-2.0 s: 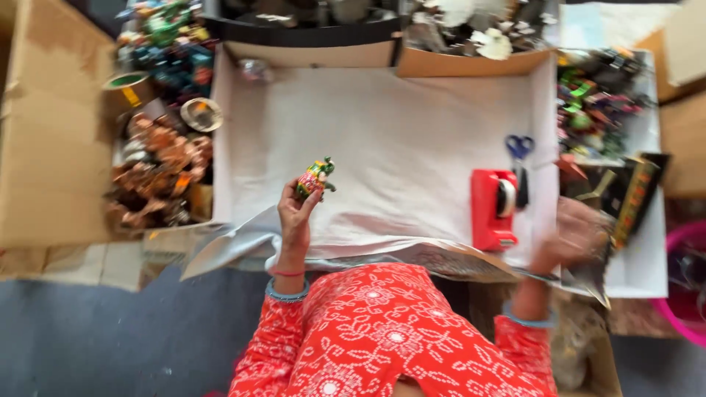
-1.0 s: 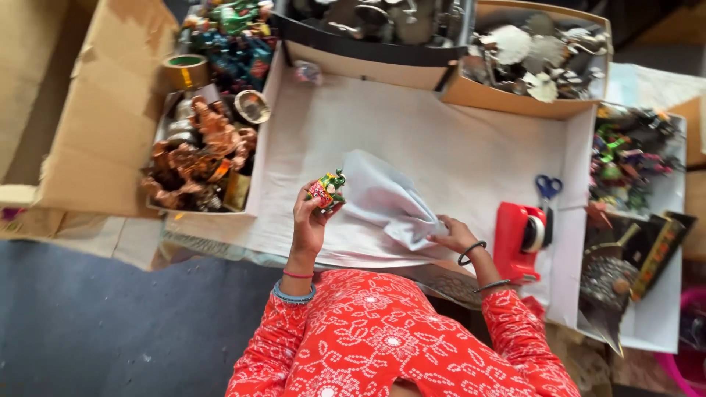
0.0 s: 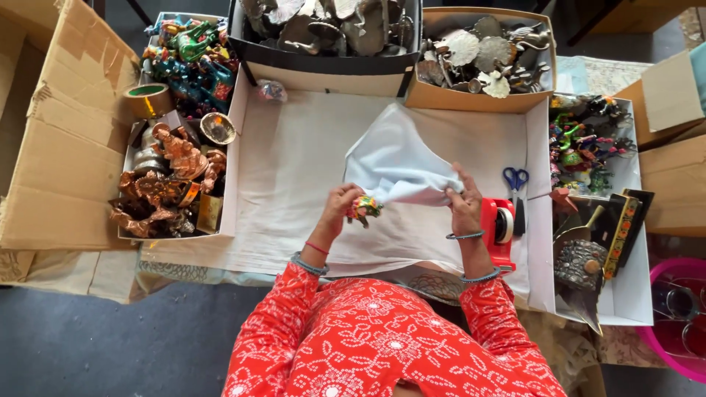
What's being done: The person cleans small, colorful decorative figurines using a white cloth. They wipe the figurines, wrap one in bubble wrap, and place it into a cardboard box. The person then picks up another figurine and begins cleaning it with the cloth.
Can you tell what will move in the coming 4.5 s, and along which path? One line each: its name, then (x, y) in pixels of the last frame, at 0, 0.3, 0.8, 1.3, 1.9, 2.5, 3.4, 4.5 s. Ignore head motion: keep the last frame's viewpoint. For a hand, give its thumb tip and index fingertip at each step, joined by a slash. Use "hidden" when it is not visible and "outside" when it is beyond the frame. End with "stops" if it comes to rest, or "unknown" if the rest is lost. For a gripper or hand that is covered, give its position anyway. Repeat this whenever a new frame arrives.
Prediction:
colorful green elephant figurine: (364, 208) (350, 245) (357, 230) (360, 238) (338, 228) (343, 236) (331, 201) hidden
white cloth: (399, 165) (384, 195) (380, 200) (393, 199) (392, 193) (386, 170) (386, 199) (396, 150)
left hand: (358, 190)/(362, 195) (352, 227)/(355, 232) (359, 212)/(363, 220) (366, 220)/(368, 224) (350, 198)/(347, 204) (348, 210)/(344, 220) (317, 184)/(331, 187) (386, 175)/(395, 176)
right hand: (444, 192)/(450, 169) (418, 224)/(425, 205) (411, 225)/(413, 207) (422, 221)/(418, 210) (436, 199)/(434, 184) (428, 214)/(429, 210) (377, 223)/(379, 203) (394, 185)/(395, 168)

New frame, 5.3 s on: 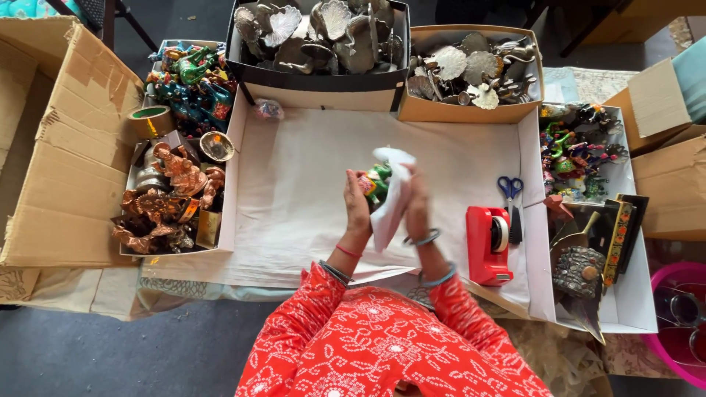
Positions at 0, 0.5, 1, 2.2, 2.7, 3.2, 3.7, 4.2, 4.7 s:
colorful green elephant figurine: (374, 183) (380, 183) (391, 192) (370, 183) (373, 179) (378, 178) (382, 188) (387, 200) hidden
white cloth: (393, 196) (396, 195) (388, 181) (391, 143) (400, 178) (384, 183) (370, 201) (410, 200) (380, 172)
left hand: (346, 174)/(365, 176) (377, 178)/(373, 175) (374, 179)/(393, 186) (370, 175)/(382, 173) (367, 171)/(376, 184) (369, 168)/(385, 175) (377, 157)/(396, 168) (373, 169)/(387, 167) (362, 164)/(374, 176)
right hand: (416, 177)/(408, 169) (394, 195)/(403, 193) (401, 182)/(397, 177) (385, 172)/(381, 158) (405, 145)/(395, 147) (398, 177)/(395, 164) (390, 166)/(393, 158) (390, 171)/(397, 171) (388, 181)/(392, 180)

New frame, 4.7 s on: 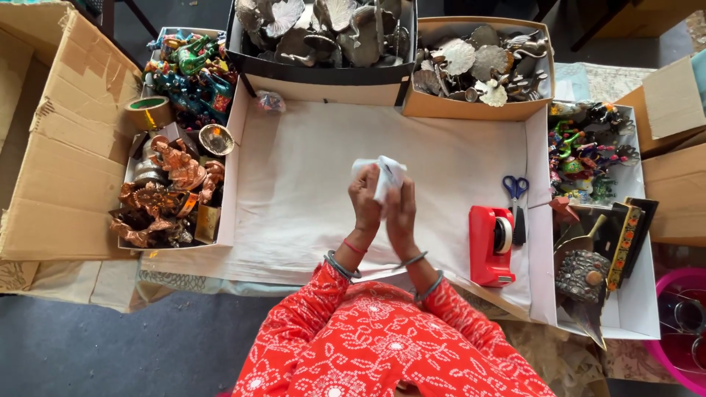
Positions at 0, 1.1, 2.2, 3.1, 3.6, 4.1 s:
colorful green elephant figurine: hidden (395, 197) (385, 190) (367, 188) (373, 196) (361, 179)
white cloth: (382, 175) (403, 189) (412, 202) (394, 184) (386, 179) (377, 192)
left hand: (363, 167)/(375, 179) (371, 165)/(374, 145) (373, 177)/(384, 175) (342, 165)/(369, 172) (359, 171)/(378, 180) (342, 160)/(369, 164)
right hand: (390, 184)/(394, 183) (397, 199)/(391, 175) (413, 188)/(402, 183) (400, 197)/(395, 180) (389, 194)/(383, 174) (378, 196)/(377, 175)

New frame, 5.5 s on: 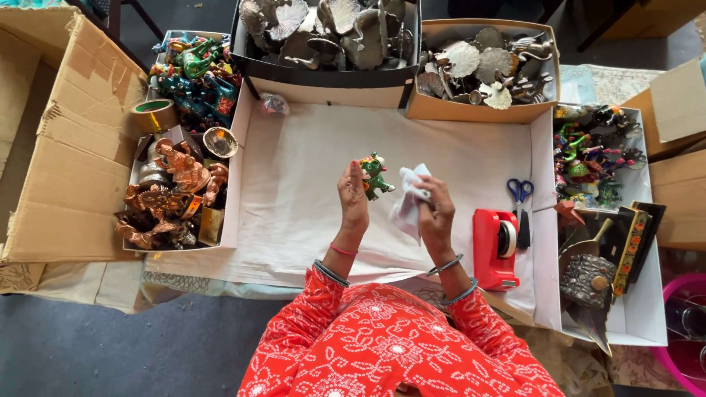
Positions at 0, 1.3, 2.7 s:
white cloth: (410, 200) (392, 180) (436, 203)
left hand: (357, 164)/(372, 161) (389, 203)/(381, 159) (385, 190)/(377, 172)
right hand: (412, 201)/(404, 188) (394, 184)/(392, 171) (425, 199)/(434, 180)

